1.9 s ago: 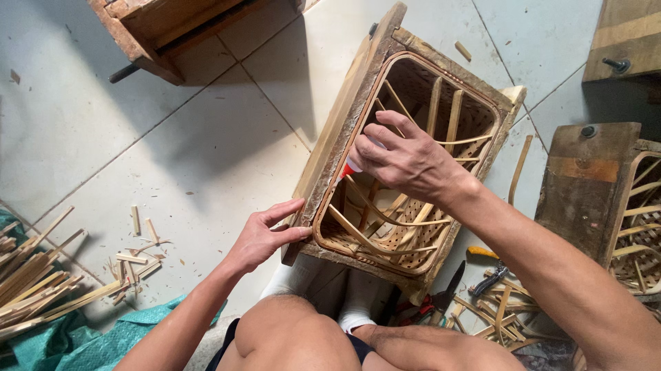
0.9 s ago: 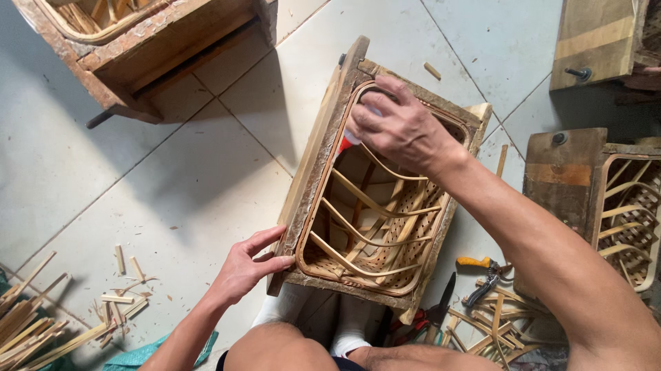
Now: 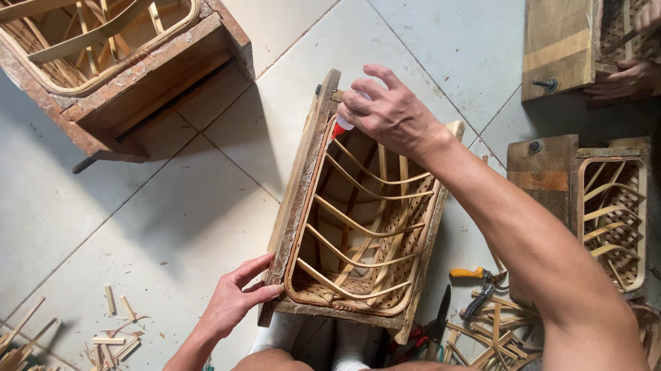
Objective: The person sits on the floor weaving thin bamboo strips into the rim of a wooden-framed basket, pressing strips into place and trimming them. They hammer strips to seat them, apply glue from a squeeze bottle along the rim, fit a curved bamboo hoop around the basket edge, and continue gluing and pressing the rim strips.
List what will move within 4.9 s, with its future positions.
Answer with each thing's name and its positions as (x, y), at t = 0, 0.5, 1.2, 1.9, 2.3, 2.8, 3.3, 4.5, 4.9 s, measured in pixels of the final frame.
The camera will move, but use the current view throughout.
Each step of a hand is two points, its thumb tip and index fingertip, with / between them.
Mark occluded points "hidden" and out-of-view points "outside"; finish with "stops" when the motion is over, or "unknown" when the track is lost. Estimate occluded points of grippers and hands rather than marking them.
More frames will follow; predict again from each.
wooden mold with woven bamboo basket: (362, 213) (361, 213) (357, 213) (355, 215) (355, 214) (354, 217) (353, 218) (343, 214) (345, 213)
glue bottle with red nozzle: (344, 122) (371, 90) (394, 124) (409, 135) (399, 132) (428, 145) (451, 153) (438, 214) (438, 223)
left hand: (277, 289)/(273, 254) (276, 291)/(271, 256) (275, 290)/(269, 256) (274, 292)/(267, 257) (273, 291)/(267, 257) (271, 292)/(265, 257) (268, 292)/(262, 259) (256, 287)/(256, 264) (258, 286)/(257, 263)
right hand: (354, 110)/(342, 106) (382, 80)/(378, 77) (396, 135)/(401, 116) (413, 146)/(418, 128) (403, 142)/(409, 126) (429, 157)/(437, 137) (449, 161)/(459, 145) (446, 211)/(431, 217) (445, 221)/(429, 225)

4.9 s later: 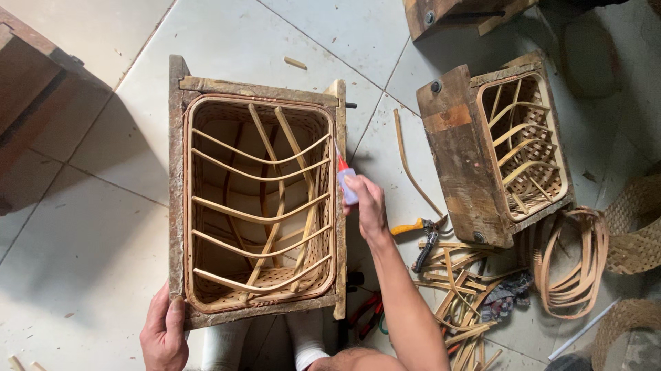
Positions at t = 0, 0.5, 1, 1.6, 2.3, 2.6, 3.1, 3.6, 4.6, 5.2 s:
wooden mold with woven bamboo basket: (260, 201) (264, 196) (264, 195) (264, 189) (268, 182) (275, 174) (274, 178) (275, 179) (274, 169) (271, 164)
glue bottle with red nozzle: (348, 183) (350, 200) (350, 245) (350, 287) (360, 313) (361, 287) (359, 282) (339, 291) (296, 287) (279, 283)
left hand: (178, 301)/(173, 278) (181, 300)/(176, 275) (182, 300)/(178, 275) (182, 298)/(177, 274) (181, 281)/(179, 263) (185, 261)/(182, 240) (218, 298)/(174, 247) (219, 287)/(180, 241) (218, 283)/(186, 238) (217, 279)/(188, 237)
right hand: (351, 179)/(342, 188) (353, 195)/(345, 203) (353, 240)/(347, 249) (352, 283)/(346, 288) (354, 321)/(359, 302) (361, 298)/(364, 272) (367, 292)/(361, 270) (339, 300)/(338, 275) (298, 295)/(295, 273) (286, 294)/(280, 271)

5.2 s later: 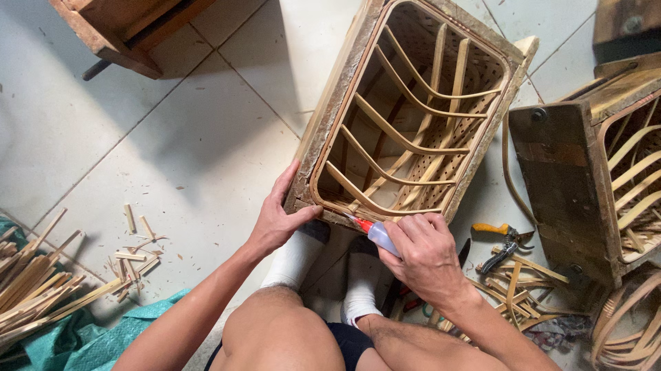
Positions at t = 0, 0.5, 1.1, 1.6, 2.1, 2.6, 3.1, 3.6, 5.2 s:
wooden mold with woven bamboo basket: (408, 115) (404, 115) (404, 109) (402, 110) (399, 112) (402, 111) (404, 111) (412, 115) (423, 126)
glue bottle with red nozzle: (381, 236) (371, 150) (351, 125) (384, 65) (386, 44) outside outside (513, 30) (523, 78)
left hand: (318, 210)/(297, 160) (310, 192)/(300, 161) (309, 192)/(301, 163) (309, 195)/(300, 164) (307, 196)/(299, 165) (305, 199)/(296, 166) (304, 203)/(293, 168) (301, 203)/(291, 170) (295, 199)/(284, 168)
right hand: (382, 249)/(387, 225) (383, 150)/(371, 127) (365, 111)/(349, 98) (396, 50)/(382, 41) (400, 28)/(388, 20) outside outside (495, 49)/(515, 13) (525, 84)/(542, 70)

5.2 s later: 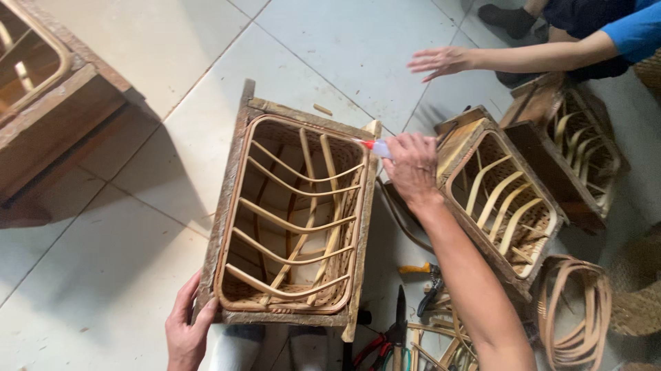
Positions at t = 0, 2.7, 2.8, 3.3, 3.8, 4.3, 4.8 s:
wooden mold with woven bamboo basket: (295, 213) (296, 240) stops
thin bamboo hoop: hidden (285, 282) (310, 249) (311, 247) (330, 237) (314, 251) (294, 241)
right hand: (383, 153)/(389, 142) outside outside/(365, 357) (384, 334)/(371, 322) (402, 321)/(390, 306) (396, 335)/(385, 314) (388, 334)/(381, 312)

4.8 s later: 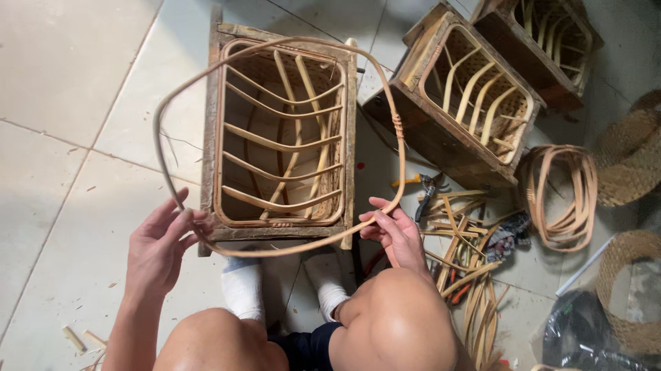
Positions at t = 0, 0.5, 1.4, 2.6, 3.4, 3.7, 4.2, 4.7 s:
thin bamboo hoop: (280, 146) (322, 189) (241, 102) (179, 133) (51, 197) (94, 177) (173, 140) (152, 155)
left hand: (183, 212)/(185, 190) (224, 183)/(243, 172) (129, 181)/(145, 162) (214, 192)/(216, 182) (161, 218)/(149, 200) (193, 229)/(192, 216) (217, 220)/(220, 204) (176, 235)/(178, 222)
right hand: (384, 215)/(376, 202) (392, 215)/(386, 204) (405, 210)/(399, 193) (403, 218)/(393, 209) (403, 240)/(395, 232) (391, 246)/(385, 239) (377, 265)/(374, 259) (385, 272)/(386, 264)

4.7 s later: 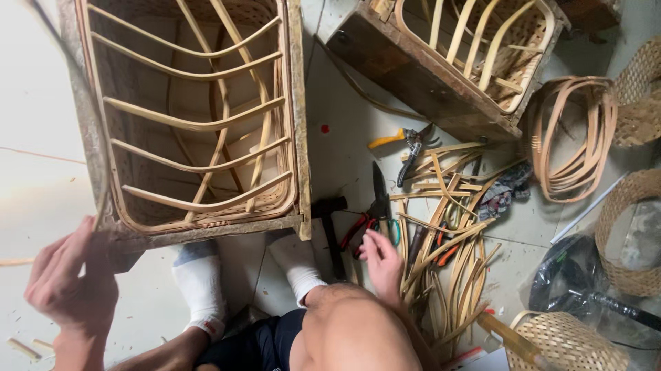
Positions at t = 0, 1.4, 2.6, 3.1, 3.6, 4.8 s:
thin bamboo hoop: (26, 144) outside (64, 139) hidden hidden hidden
black-bladed knife: (381, 201) (392, 191) (167, 282) (263, 259) (343, 109) (228, 274)
left hand: (93, 239)/(90, 224) (115, 222)/(64, 202) (184, 265)/(179, 243) (35, 295)/outside outside (205, 256)/(201, 211)
right hand: (365, 238)/(367, 229) (417, 166)/(416, 165) (241, 207)/(223, 181) (292, 181)/(280, 174) (341, 51)/(344, 49) (256, 233)/(240, 200)

